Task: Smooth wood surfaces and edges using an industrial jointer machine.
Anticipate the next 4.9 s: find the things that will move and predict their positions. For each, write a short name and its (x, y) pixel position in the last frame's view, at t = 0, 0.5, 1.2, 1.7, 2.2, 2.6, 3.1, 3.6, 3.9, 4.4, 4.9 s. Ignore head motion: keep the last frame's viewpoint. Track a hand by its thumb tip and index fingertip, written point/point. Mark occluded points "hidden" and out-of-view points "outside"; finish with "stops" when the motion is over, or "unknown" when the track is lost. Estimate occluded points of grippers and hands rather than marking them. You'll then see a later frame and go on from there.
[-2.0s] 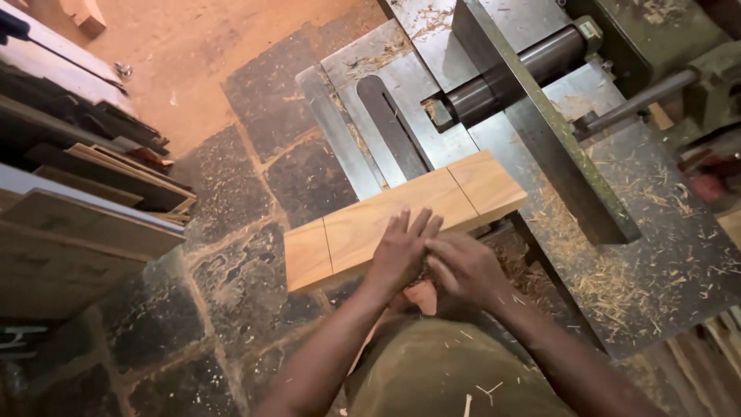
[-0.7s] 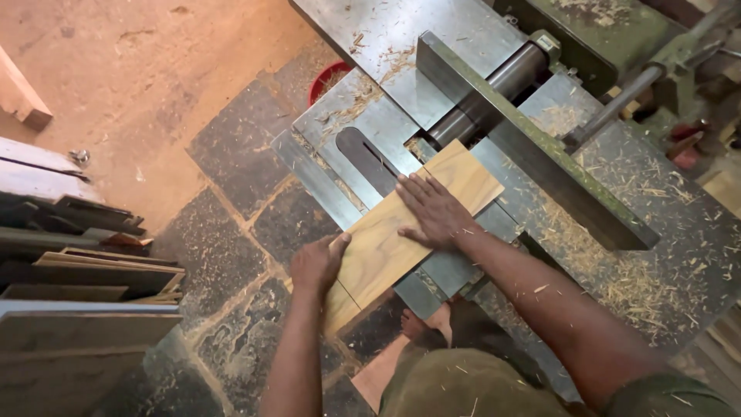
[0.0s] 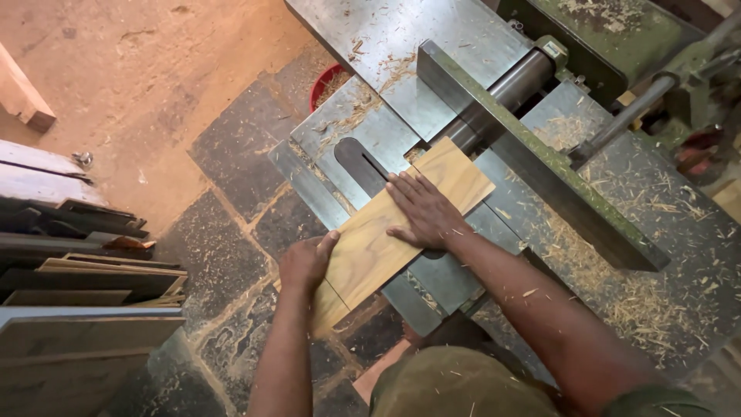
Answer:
wooden board with two marked lines: (386, 234) (382, 223) (381, 218) (370, 213) (362, 201) (370, 225) (431, 264) (414, 234) (411, 224) (396, 212) (385, 196)
left hand: (337, 233)/(329, 239) (330, 222)/(323, 230) (324, 220)/(317, 229) (318, 210)/(309, 222) (308, 197)/(300, 208) (309, 231)/(308, 240) (377, 255)/(360, 271) (358, 223)/(338, 251) (355, 217)/(334, 248) (343, 206)/(324, 235) (331, 190)/(312, 225)
right hand: (388, 229)/(392, 183) (385, 220)/(389, 183) (379, 215)/(382, 179) (371, 205)/(373, 169) (361, 194)/(362, 159) (359, 222)/(361, 182) (426, 258)/(435, 216) (405, 227)/(413, 185) (400, 219)/(409, 179) (389, 206)/(397, 167) (377, 192)/(385, 152)

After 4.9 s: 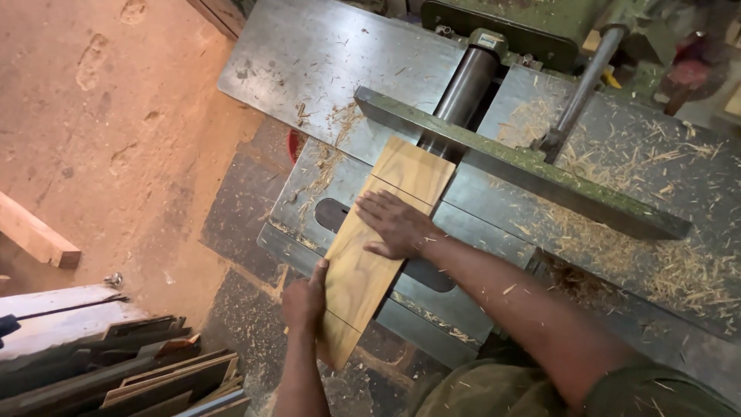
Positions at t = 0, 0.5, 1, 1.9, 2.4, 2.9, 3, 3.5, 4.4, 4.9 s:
wooden board with two marked lines: (376, 247) (364, 239) (345, 229) (446, 285) (444, 283) (447, 280) (446, 277) (433, 270) (419, 260) (410, 254)
left hand: (323, 259)/(319, 296) (310, 251)/(306, 286) (294, 242)/(284, 269) (388, 305)/(374, 331) (382, 303)/(377, 337) (382, 298)/(378, 334) (380, 296)/(376, 331) (369, 291)/(364, 321) (356, 279)/(354, 315) (347, 275)/(344, 313)
right hand: (366, 248)/(359, 207) (350, 241)/(345, 200) (332, 229)/(326, 189) (438, 284)/(430, 242) (433, 284)/(425, 237) (433, 280)/(425, 234) (431, 278)/(424, 231) (421, 271)/(412, 224) (404, 261)/(395, 214) (396, 256)/(388, 210)

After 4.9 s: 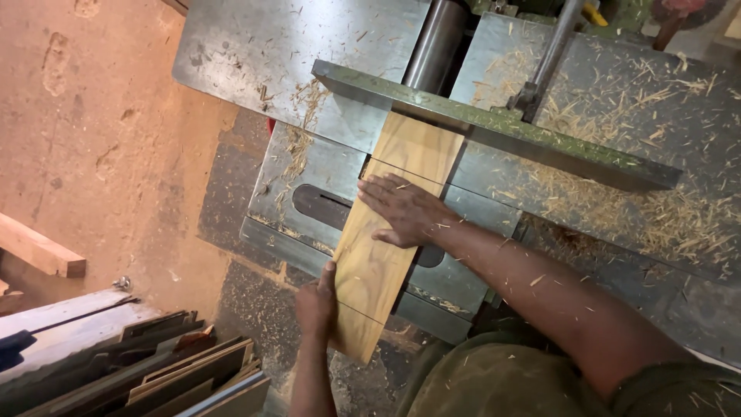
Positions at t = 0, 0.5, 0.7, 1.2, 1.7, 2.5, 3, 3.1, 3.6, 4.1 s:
wooden board with two marked lines: (391, 234) (381, 228) (372, 225) (355, 216) (339, 211) (404, 261) (424, 251) (420, 250) (405, 240) (398, 234)
left hand: (331, 261)/(333, 298) (321, 258)/(323, 296) (316, 255)/(317, 290) (299, 246)/(302, 280) (285, 240)/(287, 270) (339, 292)/(342, 315) (366, 280)/(365, 307) (362, 278)/(361, 304) (347, 266)/(349, 297) (339, 264)/(341, 297)
right hand: (375, 238)/(362, 191) (364, 233)/(352, 186) (357, 230)/(343, 184) (338, 221)/(326, 176) (323, 214)/(311, 170) (391, 270)/(378, 227) (414, 248)/(400, 203) (409, 249)/(395, 201) (395, 246)/(382, 191) (386, 242)/(373, 187)

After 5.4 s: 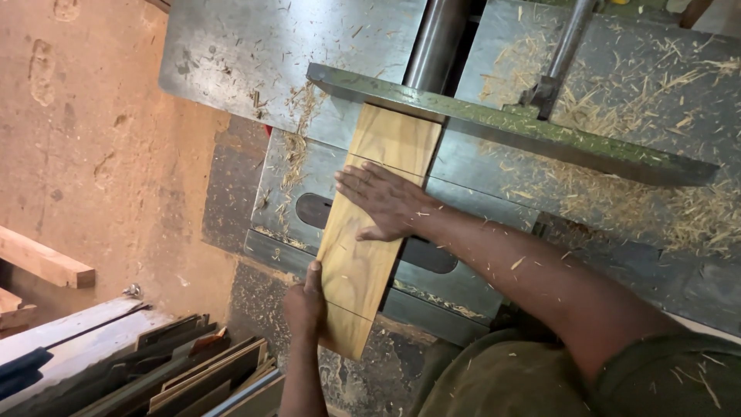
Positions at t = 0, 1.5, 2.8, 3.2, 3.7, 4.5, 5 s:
wooden board with two marked lines: (370, 229) (346, 221) (340, 221) (331, 218) (374, 250) (476, 342) (464, 300)
left hand: (314, 261)/(318, 290) (291, 252)/(294, 280) (287, 250)/(289, 283) (279, 248)/(281, 278) (315, 279)/(314, 305) (441, 408)/(392, 401) (406, 364)/(363, 360)
right hand: (356, 239)/(339, 181) (332, 231)/(316, 173) (327, 227)/(310, 170) (317, 225)/(298, 169) (359, 261)/(346, 203) (602, 293)/(591, 257) (559, 278)/(575, 224)

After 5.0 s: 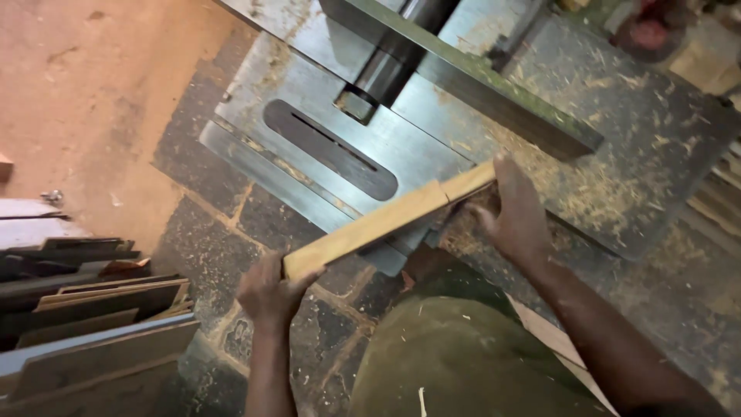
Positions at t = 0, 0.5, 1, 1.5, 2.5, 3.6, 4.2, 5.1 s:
wooden board with two marked lines: (388, 218) (370, 201) (363, 182) (357, 171) (348, 164) (323, 147) (305, 136) (292, 171)
left hand: (322, 269)/(284, 261) (310, 219)/(303, 243) (299, 198)/(296, 225) (295, 188)/(289, 220) (283, 181)/(279, 216) (259, 165)/(254, 196) (242, 155)/(236, 189) (235, 179)/(228, 201)
right hand: (468, 212)/(491, 166) (376, 218)/(373, 175) (350, 189)/(345, 140) (345, 184)/(341, 129) (331, 176)/(328, 120) (305, 157)/(300, 100) (285, 142)/(282, 86) (279, 180)/(283, 132)

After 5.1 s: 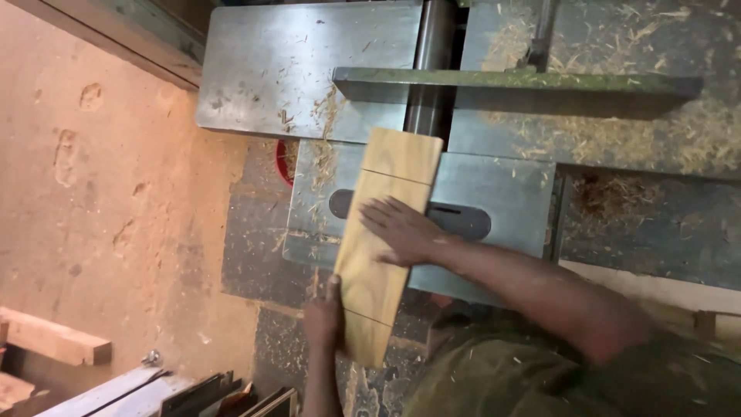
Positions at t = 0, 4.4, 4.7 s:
wooden board with two marked lines: (382, 246) outside outside
left hand: (335, 276)/(331, 298) (459, 372)/(470, 373) outside
right hand: (378, 259)/(362, 214) outside outside

